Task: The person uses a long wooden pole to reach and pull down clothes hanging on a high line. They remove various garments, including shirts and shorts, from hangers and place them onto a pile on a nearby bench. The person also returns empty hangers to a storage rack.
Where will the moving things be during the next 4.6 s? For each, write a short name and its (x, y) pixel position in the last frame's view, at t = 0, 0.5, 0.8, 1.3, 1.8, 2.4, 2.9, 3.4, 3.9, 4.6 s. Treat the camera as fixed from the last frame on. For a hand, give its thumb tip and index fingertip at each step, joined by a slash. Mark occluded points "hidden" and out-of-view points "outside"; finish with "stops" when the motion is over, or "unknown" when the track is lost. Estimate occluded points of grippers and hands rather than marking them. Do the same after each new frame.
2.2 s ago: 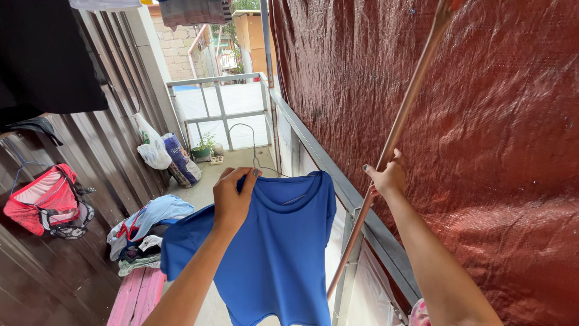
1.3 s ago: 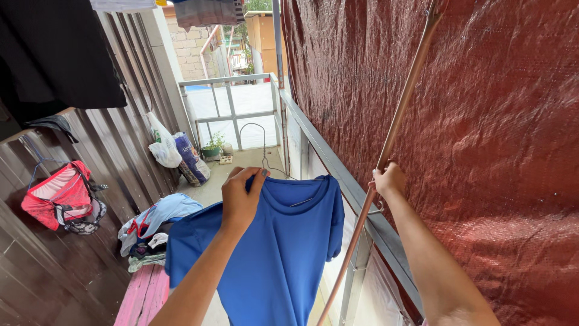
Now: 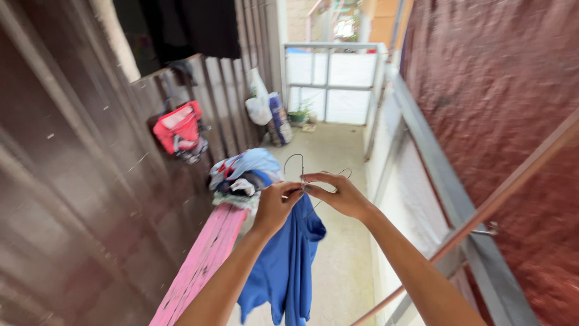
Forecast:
blue T-shirt: (285, 254) (252, 227) (229, 193) (264, 167) (284, 155) (240, 157) stops
silver wire hanger: (308, 190) (321, 182) (307, 149) (280, 147) (278, 131) (253, 118) (208, 127) (87, 209) outside hidden
left hand: (302, 192)/(303, 185) (232, 172)/(233, 166) (234, 149)/(235, 145) (248, 119)/(249, 116) (240, 131)/(233, 126) (223, 120)/(213, 118) (199, 164)/(176, 125) (79, 255)/(43, 251) outside unknown
right hand: (313, 187)/(307, 176) (318, 154)/(314, 156) (296, 146)/(300, 136) (271, 137)/(272, 137) (267, 120)/(269, 122) (245, 103)/(244, 107) (197, 111)/(195, 123) (89, 189)/(84, 195) outside unknown

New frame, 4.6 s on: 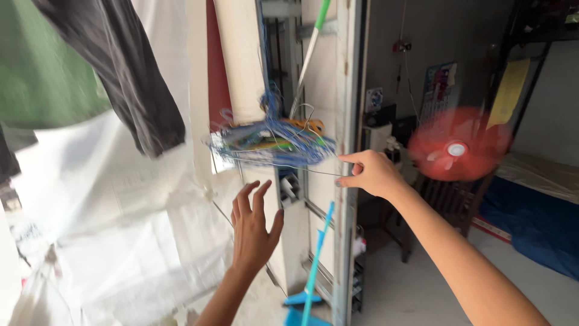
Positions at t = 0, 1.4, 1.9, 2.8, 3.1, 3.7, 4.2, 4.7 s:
left hand: (280, 213)/(268, 182) (376, 162)/(393, 160) outside unknown
right hand: (339, 184)/(341, 155) (498, 191)/(485, 190) unknown

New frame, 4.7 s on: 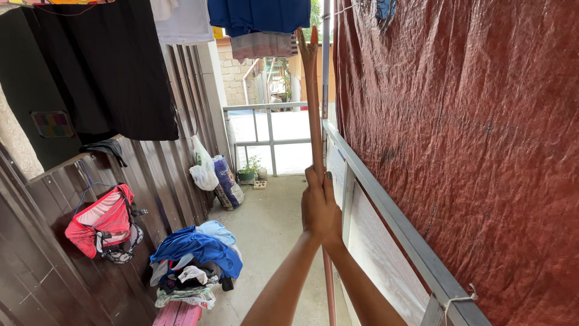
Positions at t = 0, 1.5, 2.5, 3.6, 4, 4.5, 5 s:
long forked wooden pole: (319, 181) (325, 198) hidden hidden hidden hidden hidden
left hand: (326, 174)/(321, 172) (328, 189)/(320, 180) outside unknown
right hand: (310, 206)/(314, 199) (308, 214)/(314, 197) outside unknown

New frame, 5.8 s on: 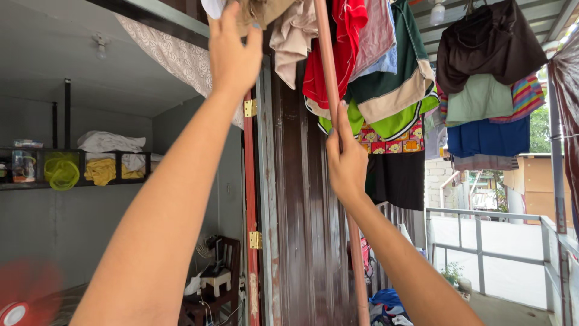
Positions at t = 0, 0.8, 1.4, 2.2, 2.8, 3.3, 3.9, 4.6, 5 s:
long forked wooden pole: (340, 136) (348, 113) (376, 101) (410, 109) (423, 138) (400, 136) (379, 135) (388, 135) (386, 130)
bunch of khaki, black and red shorts on hangers: (299, 36) (299, 36) (338, 55) (381, 88) (374, 94) (360, 103) (345, 106) (345, 98) (344, 100)
left hand: (255, 29)/(237, 4) (229, 27)/(203, 1) (260, 63)/(241, 40) (350, 96)/(338, 79) (359, 108)/(346, 96) (372, 132)/(375, 128) (372, 137)/(373, 139) (333, 123)/(329, 120) (331, 125)/(328, 121)
right hand: (333, 134)/(344, 103) (349, 136)/(352, 112) (376, 118)/(380, 103) (415, 132)/(419, 118) (426, 158)/(431, 142) (398, 140)/(404, 127) (378, 139)/(382, 127) (384, 124)/(389, 113) (383, 120)/(387, 111)

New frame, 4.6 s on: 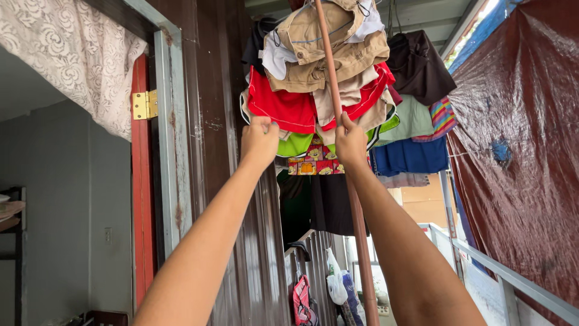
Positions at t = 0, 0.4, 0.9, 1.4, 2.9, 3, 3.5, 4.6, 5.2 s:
long forked wooden pole: (345, 140) (342, 135) (343, 127) (351, 113) (385, 220) (383, 223) (371, 243) (494, 257) outside
bunch of khaki, black and red shorts on hangers: (321, 54) (324, 59) (323, 55) (328, 50) (381, 215) (384, 220) (352, 248) (401, 292) (477, 291)
left hand: (274, 124)/(266, 121) (271, 127)/(265, 123) (267, 137)/(261, 133) (275, 100)/(264, 94) (342, 130)/(333, 123) (346, 137)/(337, 130) (339, 154)/(336, 159) (379, 210)/(384, 219) (471, 231)/(480, 240)
right hand: (341, 126)/(344, 113) (338, 121)/(340, 110) (337, 105)/(335, 98) (345, 97)/(343, 91) (372, 176)/(372, 179) (369, 186)/(370, 192) (358, 209)/(355, 220) (485, 209)/(486, 203) outside

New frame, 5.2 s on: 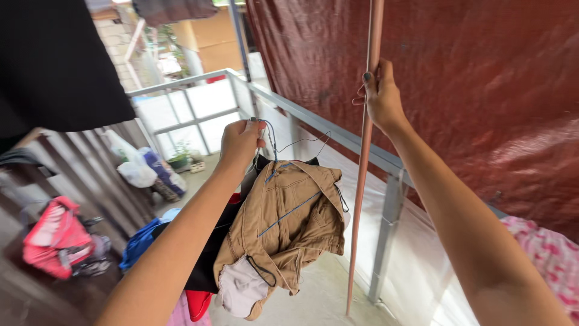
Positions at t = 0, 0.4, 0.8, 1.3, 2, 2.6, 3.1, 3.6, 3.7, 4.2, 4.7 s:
long forked wooden pole: (366, 145) (404, 148) (415, 152) (410, 147) (408, 147) (395, 151) (395, 151) hidden hidden hidden hidden
bunch of khaki, black and red shorts on hangers: (267, 231) (317, 224) (349, 218) (361, 217) (355, 216) (315, 219) (256, 239) (184, 240) (172, 247) (142, 259) (127, 254)
left hand: (253, 121)/(263, 130) (300, 126)/(310, 131) (326, 140)/(335, 144) (336, 146)/(344, 152) (330, 147)/(338, 150) (281, 149)/(289, 151) (212, 202)/(202, 207) (150, 239)/(137, 244) (138, 242)/(126, 248) (97, 261)/(84, 278) (87, 259)/(75, 282)
right hand: (366, 73)/(368, 62) (403, 115)/(406, 113) (417, 131)/(420, 133) (409, 125)/(419, 126) (402, 136)/(418, 129) (320, 184)/(326, 160) (267, 164)/(266, 164) (205, 180)/(205, 176) (202, 181)/(199, 183) (164, 190)/(156, 192) (137, 215)/(138, 192)

